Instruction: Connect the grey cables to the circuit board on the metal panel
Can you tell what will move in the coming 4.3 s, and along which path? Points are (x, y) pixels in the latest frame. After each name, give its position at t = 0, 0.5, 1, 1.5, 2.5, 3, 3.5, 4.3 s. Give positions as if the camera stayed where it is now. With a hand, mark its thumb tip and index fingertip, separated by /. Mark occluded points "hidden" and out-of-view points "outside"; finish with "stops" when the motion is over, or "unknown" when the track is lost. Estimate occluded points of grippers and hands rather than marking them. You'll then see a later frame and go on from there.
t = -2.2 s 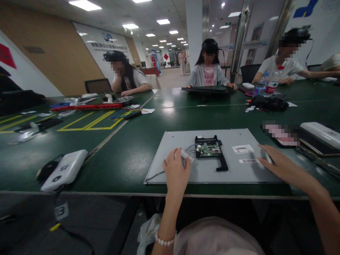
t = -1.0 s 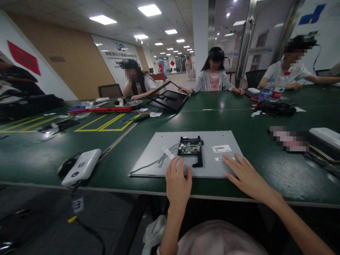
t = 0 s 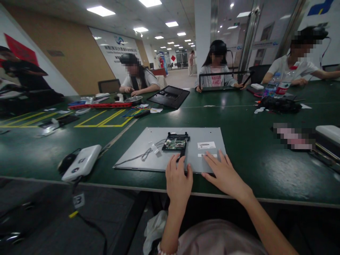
circuit board in black bracket: (175, 143) (175, 143) (169, 143) (165, 137) (162, 133) (165, 132) (161, 135) (161, 135)
grey cables: (141, 157) (141, 157) (141, 157) (141, 157) (141, 157) (141, 157) (133, 146) (124, 155)
white tape strip: (155, 149) (155, 149) (155, 149) (155, 149) (155, 149) (155, 149) (141, 141) (161, 124)
left hand: (187, 165)/(186, 158) (187, 166)/(187, 158) (174, 156)/(170, 152) (171, 148)/(169, 150) (160, 126)/(162, 124) (163, 125)/(165, 124) (144, 137)/(138, 138) (156, 124)/(156, 124)
right hand: (203, 174)/(204, 156) (197, 174)/(197, 158) stops

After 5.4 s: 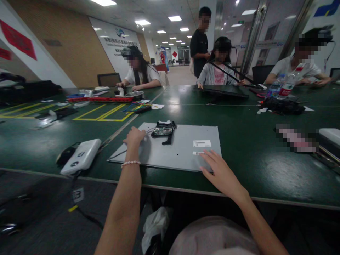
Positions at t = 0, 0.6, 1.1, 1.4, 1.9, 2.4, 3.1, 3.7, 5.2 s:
grey metal panel: (174, 146) (183, 148) (197, 154) (199, 154) (217, 155) stops
left hand: (145, 131)/(136, 130) (148, 132)/(143, 132) (158, 140)/(155, 133) (151, 150)/(148, 144) (166, 152)/(164, 147) (177, 155)/(175, 151) (177, 157)/(177, 154) (180, 153)/(178, 151) (183, 155)/(180, 151)
right hand: (202, 168)/(200, 156) (230, 158)/(232, 142) (249, 164)/(249, 149) (262, 166)/(263, 152) (262, 174)/(261, 164) (280, 178)/(274, 168) (279, 177)/(273, 166) (270, 171)/(269, 161) (217, 140)/(213, 118)

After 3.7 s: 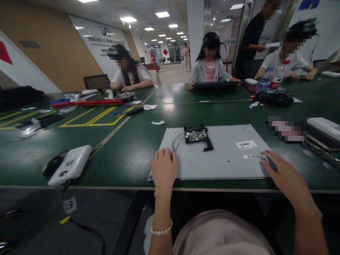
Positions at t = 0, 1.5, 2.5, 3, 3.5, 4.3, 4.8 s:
circuit board in black bracket: (196, 135) (196, 135) (200, 135) (209, 140) (212, 143) stops
left hand: (175, 154)/(173, 152) (178, 155)/(175, 151) (191, 143)/(195, 126) (198, 145)/(203, 131) (199, 146)/(205, 130) (170, 124)/(169, 123) (162, 124)/(164, 123)
right hand: (264, 164)/(262, 154) (211, 138)/(206, 116) (207, 142)/(203, 121) (221, 148)/(209, 126) (221, 136)/(214, 132) (216, 130)/(213, 131) (217, 131)/(213, 131)

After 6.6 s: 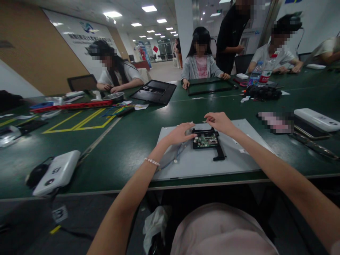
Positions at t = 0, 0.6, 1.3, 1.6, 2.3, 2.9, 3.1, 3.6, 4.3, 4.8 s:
white tape strip: hidden (187, 125) (187, 124) (186, 124) (194, 125) (195, 126) (195, 126) (194, 127) (179, 144) (181, 147)
left hand: (195, 136)/(196, 126) (196, 143)/(197, 130) (196, 143)/(198, 130) (197, 143)/(197, 129) (191, 130)/(196, 116) (192, 132)/(197, 123) (191, 131)/(196, 120) (191, 133)/(196, 124) (175, 126)/(179, 127) (183, 146)/(181, 146)
right hand: (209, 122)/(204, 120) (208, 128)/(206, 130) (209, 129)/(205, 131) (209, 130)/(205, 132) (199, 128)/(194, 116) (198, 130)/(193, 120) (197, 130)/(193, 117) (198, 131)/(191, 120) (191, 147)/(186, 150) (192, 150)/(187, 154)

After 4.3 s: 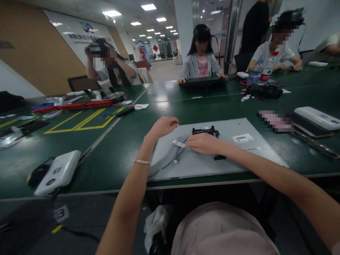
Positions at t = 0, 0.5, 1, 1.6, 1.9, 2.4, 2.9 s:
white tape strip: (179, 144) (181, 147) (182, 149) (183, 149) (183, 149) (185, 148) (180, 146)
left hand: (175, 126)/(179, 127) (182, 145)/(180, 145) (183, 150)/(180, 147) (184, 150)/(180, 146) (184, 150)/(180, 146) (184, 150)/(180, 146) (178, 135)/(178, 135)
right hand: (191, 146)/(185, 149) (192, 149)/(187, 153) (191, 152)/(186, 155) (192, 152)/(189, 157) (191, 153)/(188, 157) (207, 130)/(201, 128) (244, 120)/(243, 114)

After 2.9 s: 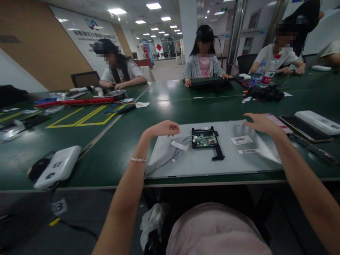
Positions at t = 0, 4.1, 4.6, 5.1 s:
left hand: (177, 134)/(178, 134) (171, 129)/(170, 128) stops

